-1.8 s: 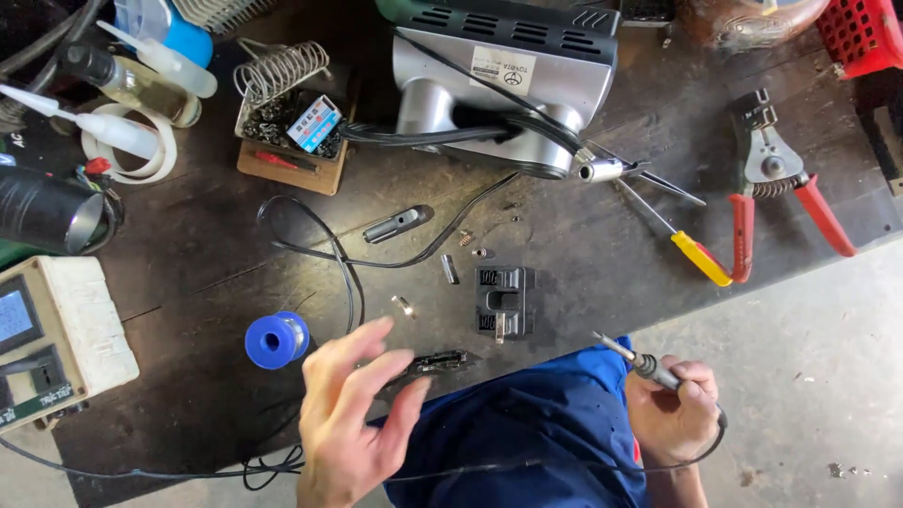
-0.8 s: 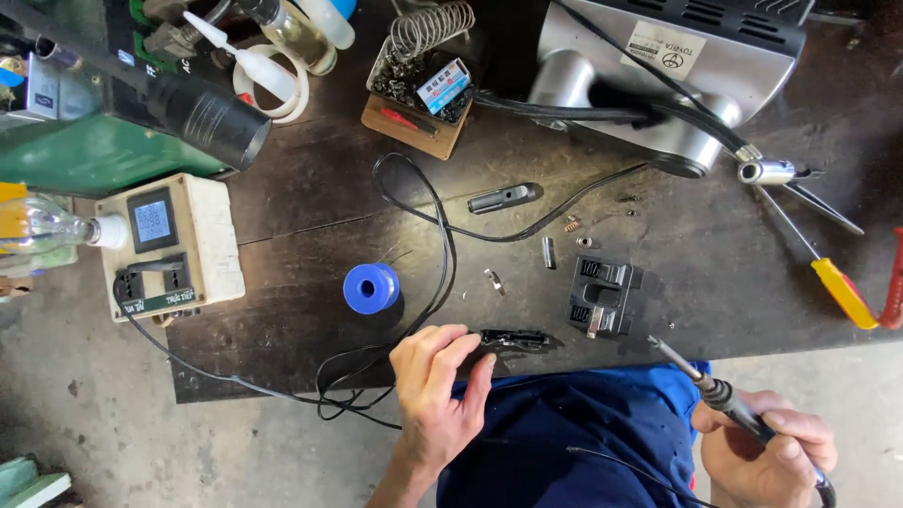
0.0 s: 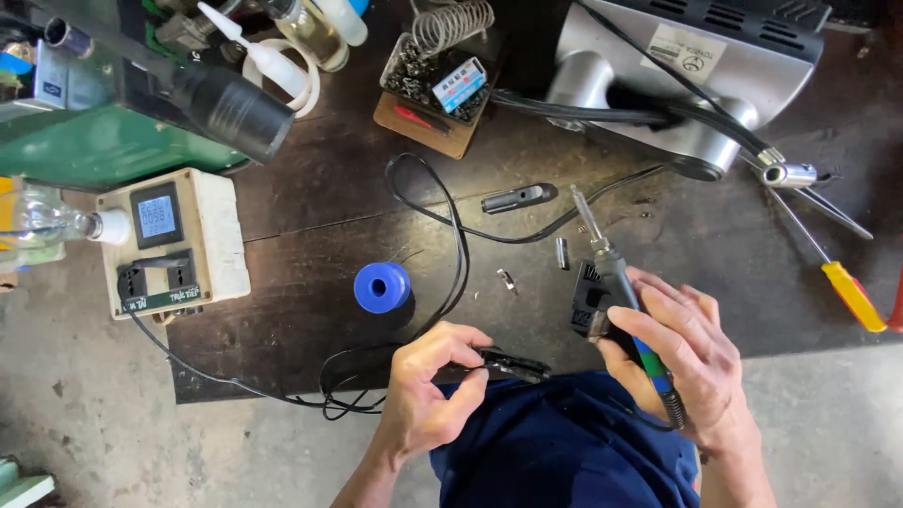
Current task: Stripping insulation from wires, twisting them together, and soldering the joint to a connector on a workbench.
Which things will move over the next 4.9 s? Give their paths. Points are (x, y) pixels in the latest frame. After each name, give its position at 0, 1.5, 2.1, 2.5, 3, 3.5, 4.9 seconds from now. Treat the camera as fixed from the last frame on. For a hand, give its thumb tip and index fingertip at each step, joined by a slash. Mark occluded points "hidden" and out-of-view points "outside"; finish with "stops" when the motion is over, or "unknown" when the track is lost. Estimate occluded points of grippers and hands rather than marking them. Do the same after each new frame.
soldering iron with blue-green handle: (631, 313) (558, 401) (609, 429) (608, 422) stops
black plastic slotted block: (595, 299) (548, 314) stops
black plug housing half with cable: (514, 367) (522, 388) (523, 393) (525, 394) stops
small metal connector sleeve: (597, 325) (524, 332) stops
left hand: (481, 372)/(477, 376) (492, 357)/(486, 373) stops
right hand: (604, 334)/(612, 318) (533, 426)/(553, 419) (618, 442)/(636, 430) (609, 430)/(625, 416) (599, 431)/(614, 410) (604, 428)/(618, 409) (603, 431)/(623, 413)

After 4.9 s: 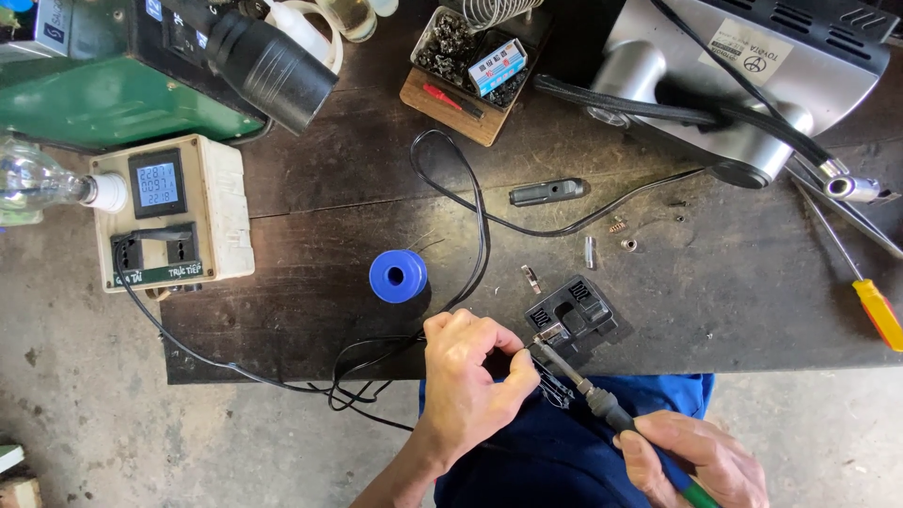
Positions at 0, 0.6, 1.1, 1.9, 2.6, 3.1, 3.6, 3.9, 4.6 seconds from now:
soldering iron with blue-green handle: (624, 425) (622, 426) (620, 425) (620, 424) (625, 428) (625, 426) (621, 421) (621, 421) (650, 445)
right hand: (623, 438)/(644, 420) (621, 439)/(645, 424) (618, 438)/(641, 421) (618, 431)/(642, 421) (631, 430)/(647, 424) (629, 431)/(646, 420) (624, 428)/(643, 419) (622, 429)/(643, 418) (656, 457)/(645, 464)

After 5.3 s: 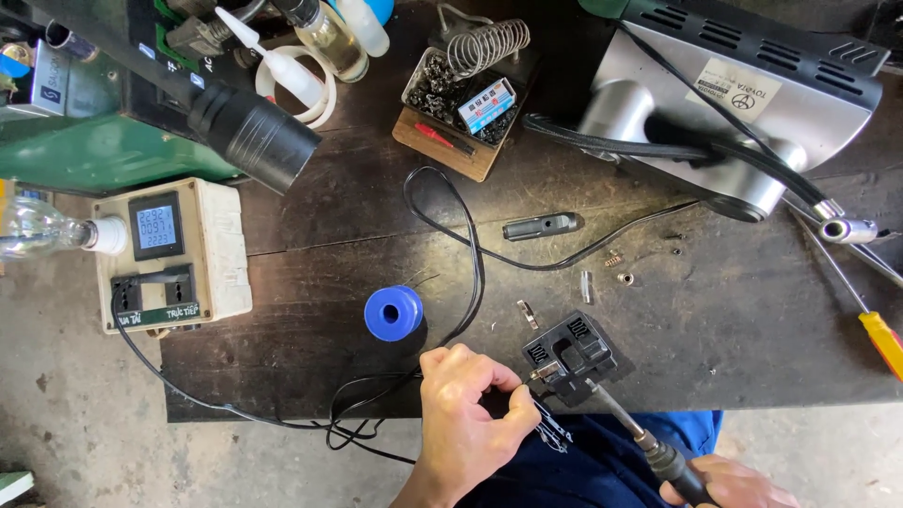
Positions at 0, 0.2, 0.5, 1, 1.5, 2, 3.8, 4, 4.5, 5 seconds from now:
soldering iron with blue-green handle: (677, 473) (676, 472) (679, 472) (681, 472) (685, 465) (687, 460) (438, 158) (428, 96) (418, 22) (392, 83)
black plug housing half with cable: (553, 430) (553, 430) (554, 430) (555, 429) (555, 429) (554, 423) (536, 410) stops
left hand: (514, 388)/(511, 401) (515, 389)/(511, 401) (513, 389)/(511, 400) (513, 389)/(512, 401) (516, 389)/(512, 401) (515, 386)/(511, 397) (251, 470)/(273, 488) (122, 471)/(108, 458) (119, 266)/(111, 263) (113, 265)/(99, 251)
right hand: (665, 492)/(673, 498) (669, 492)/(672, 503) (677, 495)/(674, 504) (685, 494)/(664, 487) (684, 489)/(665, 483) (692, 497)/(686, 490) (363, 165)/(406, 123) (366, 80)/(436, 72) (381, 47)/(446, 49) (551, 293)/(578, 238)

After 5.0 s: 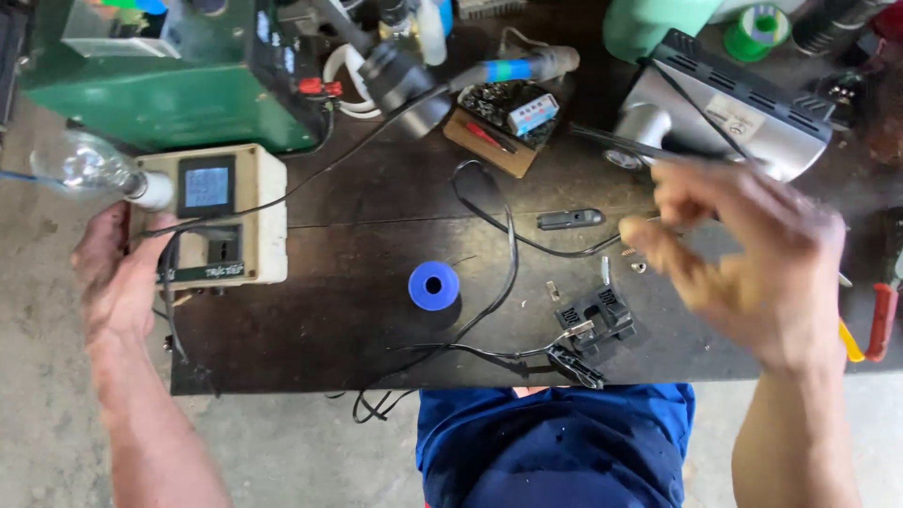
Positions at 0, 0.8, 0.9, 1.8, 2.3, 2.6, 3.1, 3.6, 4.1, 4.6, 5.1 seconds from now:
black plastic slotted block: (595, 319) (594, 320) (599, 321) (595, 317) (628, 303) (644, 243) (578, 177) (564, 174) stops
black plug housing half with cable: (576, 367) (576, 367) (582, 366) (572, 361) (564, 366) (567, 365) (560, 366) (564, 361) (562, 358) (565, 349) (571, 350)
small metal connector sleeve: (580, 329) (580, 329) (580, 329) (573, 333) (571, 346) (573, 340) stops
left hand: (163, 215)/(147, 201) (546, 350)/(541, 329) (572, 337)/(568, 324) (557, 341)/(557, 335) (547, 366)/(542, 333) (547, 368)/(543, 344) (538, 366)/(533, 348) (530, 358)/(532, 342) (541, 344)/(547, 340) (562, 343)/(565, 321) (568, 337)/(573, 325)
right hand: (626, 232)/(651, 190) (599, 340)/(611, 283) (605, 340)/(614, 281) (608, 331)/(606, 280) (622, 321)/(652, 280) (636, 268)/(684, 214) (578, 188)/(591, 155) (635, 276)/(656, 267) (586, 366)/(594, 361) (592, 358)/(608, 326) (592, 358)/(606, 325)

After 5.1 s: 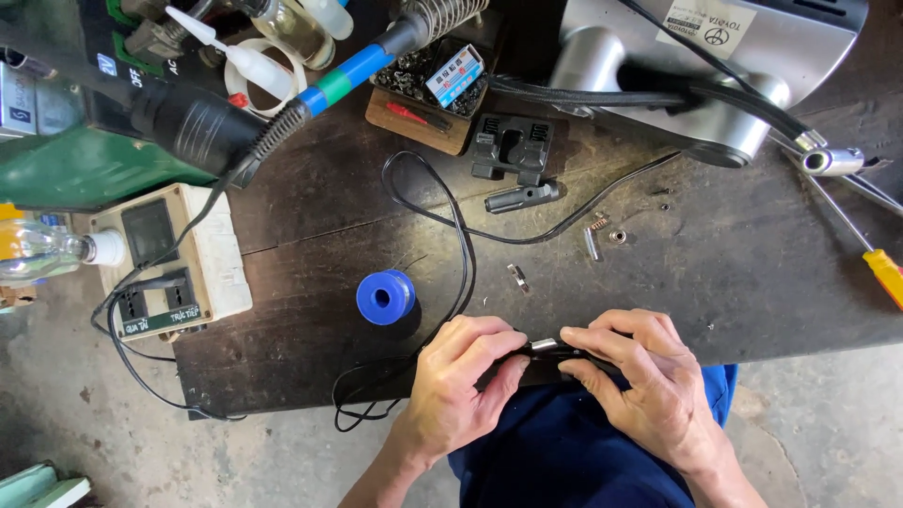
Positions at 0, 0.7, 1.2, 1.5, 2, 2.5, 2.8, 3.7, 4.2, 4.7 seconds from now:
left hand: (523, 353)/(523, 342) (534, 347)/(541, 341) (491, 367)/(490, 349) (506, 357)/(506, 342) (501, 357)/(504, 341) (506, 369)/(502, 339) (529, 357)/(531, 341) (516, 378)/(506, 350) (516, 346)/(526, 343) (522, 353)/(526, 347)

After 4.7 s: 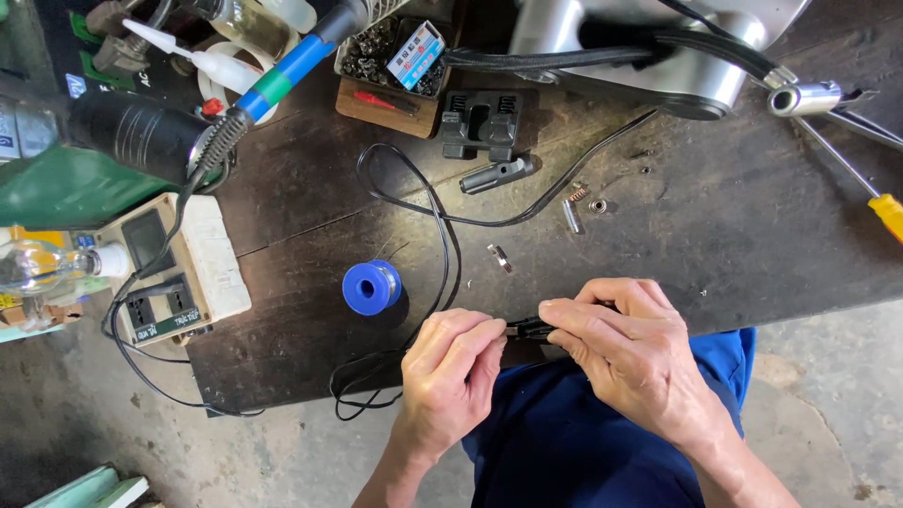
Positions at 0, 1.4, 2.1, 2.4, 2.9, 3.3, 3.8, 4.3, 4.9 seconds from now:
left hand: (498, 333)/(502, 327) (499, 328)/(502, 323) (494, 318)/(503, 315) (495, 315)/(499, 320) (489, 315)/(495, 320) (503, 319)/(504, 321) (492, 313)/(488, 318) (493, 320)/(493, 317) (491, 336)/(491, 322)
right hand: (557, 323)/(548, 310) (563, 314)/(549, 309) stops

